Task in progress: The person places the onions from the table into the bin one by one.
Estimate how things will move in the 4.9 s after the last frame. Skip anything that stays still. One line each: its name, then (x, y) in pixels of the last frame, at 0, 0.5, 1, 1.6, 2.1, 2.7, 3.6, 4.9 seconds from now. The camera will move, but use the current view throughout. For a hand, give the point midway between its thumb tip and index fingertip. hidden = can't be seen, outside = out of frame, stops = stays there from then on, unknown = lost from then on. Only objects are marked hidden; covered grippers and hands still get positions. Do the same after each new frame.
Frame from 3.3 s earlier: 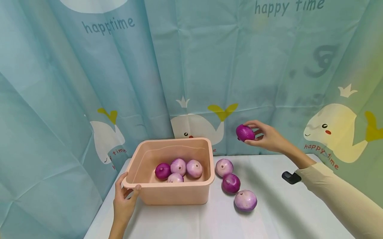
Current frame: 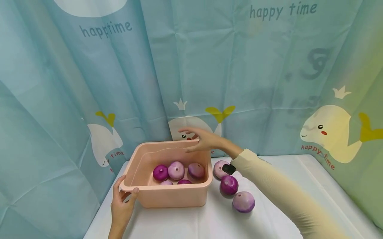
pale purple onion: (220, 170) (220, 170) (220, 170) (220, 170) (220, 170) (221, 168) (226, 160) (233, 135)
right hand: (182, 142) (209, 141) (225, 148) (225, 157) (221, 164) (220, 167) (225, 160) (231, 135)

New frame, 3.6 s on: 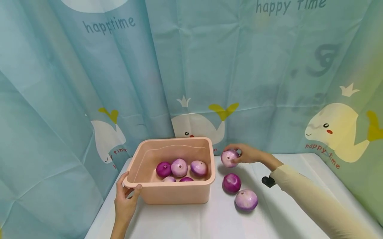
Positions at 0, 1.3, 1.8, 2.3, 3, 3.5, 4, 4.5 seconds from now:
pale purple onion: (230, 158) (237, 132) (214, 134) (187, 141) (173, 150) (179, 173) stops
right hand: (228, 158) (235, 133) (212, 134) (185, 141) (169, 150) (167, 146) (174, 145) (203, 148)

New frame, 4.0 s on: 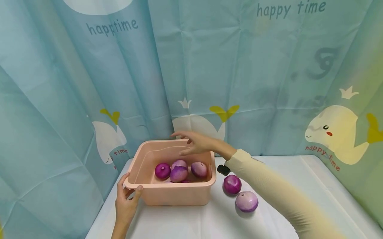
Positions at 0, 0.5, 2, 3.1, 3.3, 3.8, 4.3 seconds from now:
pale purple onion: (247, 202) (247, 202) (247, 202) (247, 202) (248, 197) (250, 168) (249, 146)
right hand: (176, 146) (204, 149) (245, 196) (245, 202) (247, 197) (249, 170) (249, 149)

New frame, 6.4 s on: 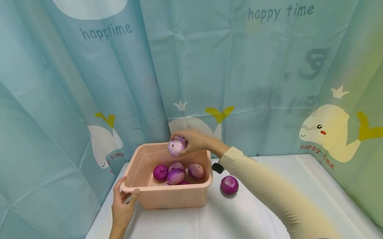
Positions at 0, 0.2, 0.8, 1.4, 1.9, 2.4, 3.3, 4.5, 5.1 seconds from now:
pale purple onion: (177, 147) (173, 149) (175, 161) (183, 163) stops
dark purple onion: (229, 185) (229, 185) (229, 185) (229, 185) (229, 185) (229, 185) (229, 185) (232, 185) (234, 166)
right hand: (174, 150) (170, 152) (167, 151) (180, 147) (209, 149) (217, 158) (226, 185) (229, 186) (231, 167)

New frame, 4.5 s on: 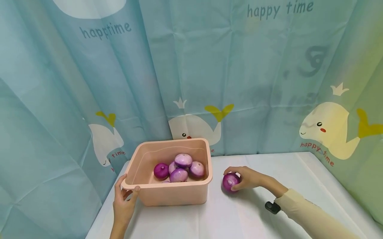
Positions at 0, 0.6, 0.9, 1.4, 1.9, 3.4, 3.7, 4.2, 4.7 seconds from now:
dark purple onion: (231, 183) (234, 163) (233, 150) (233, 140) (224, 136) (169, 151) (171, 152) (151, 183) (151, 183)
right hand: (229, 184) (231, 165) (230, 151) (230, 141) (222, 138) (164, 154) (165, 152) (173, 145) (225, 145)

